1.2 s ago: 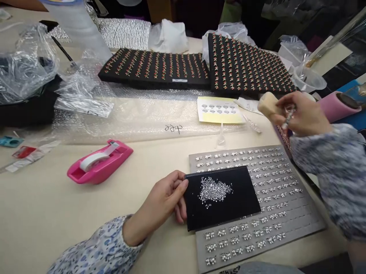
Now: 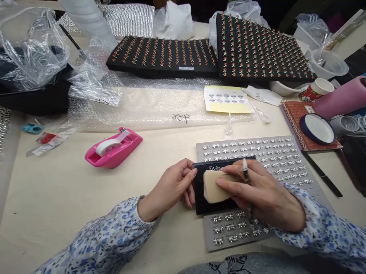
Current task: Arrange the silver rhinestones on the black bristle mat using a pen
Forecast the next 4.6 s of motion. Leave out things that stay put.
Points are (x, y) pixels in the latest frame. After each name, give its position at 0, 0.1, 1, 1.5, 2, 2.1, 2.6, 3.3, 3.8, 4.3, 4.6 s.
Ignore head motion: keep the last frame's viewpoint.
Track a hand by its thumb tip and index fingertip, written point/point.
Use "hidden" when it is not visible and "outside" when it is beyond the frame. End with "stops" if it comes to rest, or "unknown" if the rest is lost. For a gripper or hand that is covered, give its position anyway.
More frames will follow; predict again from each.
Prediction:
black bristle mat: (223, 204) (220, 204) (227, 191) (226, 192) (227, 191) (225, 198) (222, 199) (227, 190) (230, 188) (227, 197) (227, 197)
patterned picker pen: (248, 190) (242, 187) (249, 173) (243, 174) (268, 177) (255, 179) (260, 181) (246, 174) (272, 173) (277, 161) (264, 166)
beige fabric-covered sponge pad: (218, 186) (216, 181) (223, 167) (220, 170) (237, 172) (228, 179) (232, 180) (222, 170) (243, 167) (242, 169) (230, 180)
left hand: (201, 170)/(197, 174) (201, 170)/(197, 175) (199, 169)/(197, 174) (199, 170)/(198, 174) (200, 170)/(197, 174) (200, 170)/(197, 174) (200, 169)/(198, 174) (200, 170)/(197, 175) (200, 168)/(198, 168) (208, 171)/(208, 153) (212, 172)/(208, 175)
right hand: (238, 188)/(222, 179) (233, 184)/(217, 178) (238, 172)/(224, 163) (232, 172)/(218, 167) (253, 178)/(239, 168) (244, 181)/(230, 174) (249, 183)/(233, 178) (235, 173)/(221, 168) (257, 176)/(253, 158) (251, 163)/(236, 159) (241, 168)/(230, 166)

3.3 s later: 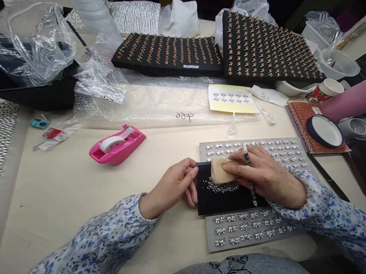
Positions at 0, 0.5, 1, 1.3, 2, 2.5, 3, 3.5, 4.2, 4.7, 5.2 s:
black bristle mat: (230, 191) (233, 189) (231, 198) (231, 198) (224, 170) (221, 179) (229, 191) (232, 187) (227, 198) (229, 192) (229, 192)
patterned picker pen: (250, 175) (278, 175) (284, 163) (270, 168) (254, 194) (263, 192) (241, 175) (274, 173) (257, 180) (260, 176) (257, 176)
beige fabric-covered sponge pad: (225, 170) (247, 168) (247, 172) (233, 184) (223, 190) (234, 189) (216, 169) (244, 166) (231, 179) (231, 172) (232, 172)
left hand: (202, 169)/(200, 174) (203, 168)/(200, 168) (212, 171)/(211, 152) (216, 172)/(211, 175) (199, 167)/(197, 164) (201, 169)/(200, 165) stops
right hand: (238, 174)/(225, 168) (261, 178)/(257, 159) (257, 164)/(241, 159) (246, 170)/(234, 167) (242, 195)/(227, 184) (255, 192)/(235, 186) (232, 175)/(217, 168) (259, 174)/(245, 164) (249, 180)/(230, 176) (250, 176)/(233, 169) (249, 174)/(231, 169)

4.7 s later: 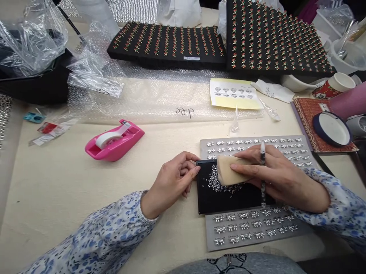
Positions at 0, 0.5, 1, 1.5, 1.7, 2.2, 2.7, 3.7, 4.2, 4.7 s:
black bristle mat: (230, 191) (230, 191) (229, 196) (228, 191) (231, 187) (231, 188) (228, 198) (229, 176) (228, 188) (229, 188)
patterned picker pen: (263, 175) (260, 175) (262, 175) (267, 176) (280, 176) (255, 172) (260, 179) (263, 202) (279, 184) (272, 181)
beige fabric-covered sponge pad: (232, 170) (233, 171) (231, 174) (239, 174) (248, 173) (231, 166) (232, 178) (232, 196) (245, 180) (243, 177)
right hand: (252, 175)/(235, 168) (251, 172)/(233, 167) (251, 177)/(233, 170) (260, 175)/(239, 171) (267, 176)/(248, 169) (248, 169)/(229, 164) (254, 179)/(236, 173) (254, 197)/(233, 193) (272, 182)/(248, 178) (269, 178)/(244, 173)

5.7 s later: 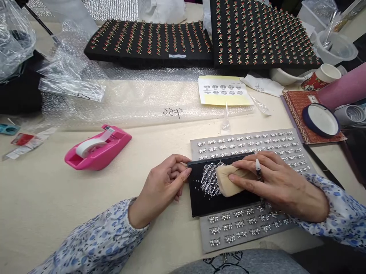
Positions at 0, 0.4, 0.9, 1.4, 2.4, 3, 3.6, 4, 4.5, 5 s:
black bristle mat: (218, 192) (219, 192) (217, 196) (215, 201) (220, 200) (224, 189) (217, 199) (220, 175) (222, 177) (223, 191)
patterned picker pen: (260, 178) (265, 178) (253, 176) (250, 174) (238, 176) (267, 170) (250, 175) (248, 199) (257, 195) (232, 169)
beige fabric-covered sponge pad: (232, 180) (231, 177) (228, 181) (222, 182) (214, 183) (236, 173) (225, 179) (216, 203) (226, 198) (209, 169)
right hand: (256, 179)/(232, 177) (260, 176)/(234, 173) (250, 180)/(226, 177) (247, 178)/(222, 178) (233, 180)/(214, 178) (264, 171)/(239, 169) (246, 177)/(223, 177) (240, 197)/(217, 196) (253, 197)/(226, 196) (228, 169)/(205, 167)

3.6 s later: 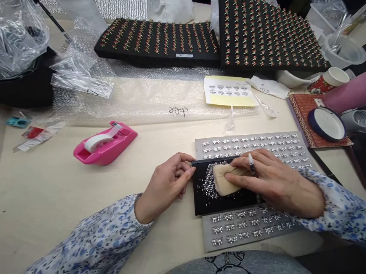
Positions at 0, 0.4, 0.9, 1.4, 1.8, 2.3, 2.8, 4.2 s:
black bristle mat: (220, 199) (224, 174) (226, 177) (226, 191) (229, 186) (227, 189) (222, 197) (229, 186)
patterned picker pen: (254, 176) (252, 199) (261, 195) (236, 169) (273, 170) (242, 170) (258, 175) (279, 177)
beige fabric-covered sponge pad: (229, 179) (220, 202) (229, 198) (214, 168) (243, 165) (219, 167) (229, 177) (247, 175)
right hand: (250, 178)/(227, 176) (244, 197)/(221, 195) (257, 197)/(230, 195) (232, 169)/(209, 166) (262, 170)/(242, 162) (238, 167)/(215, 165) (252, 175)/(229, 173) (277, 175)/(247, 173)

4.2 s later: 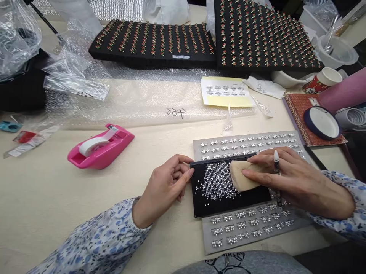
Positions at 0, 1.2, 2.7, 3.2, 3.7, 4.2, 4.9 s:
black bristle mat: (228, 186) (229, 186) (227, 190) (222, 195) (211, 195) stops
patterned picker pen: (277, 177) (260, 167) (310, 146) (290, 140) (245, 160) (244, 170) (244, 169)
beige fabric-covered sponge pad: (246, 175) (233, 165) hidden (311, 143) stops
left hand: (195, 170)/(194, 164) (195, 170)/(195, 164) (196, 172)/(191, 177) (192, 177)/(187, 183) (184, 178)/(178, 181) (185, 175)/(183, 180) (185, 175)/(185, 179)
right hand: (276, 174)/(246, 173) (254, 165)/(233, 162) (356, 133)/(284, 136) (252, 141)/(237, 137) (227, 163)/(222, 161) (228, 171)/(223, 170) (226, 169)/(221, 167)

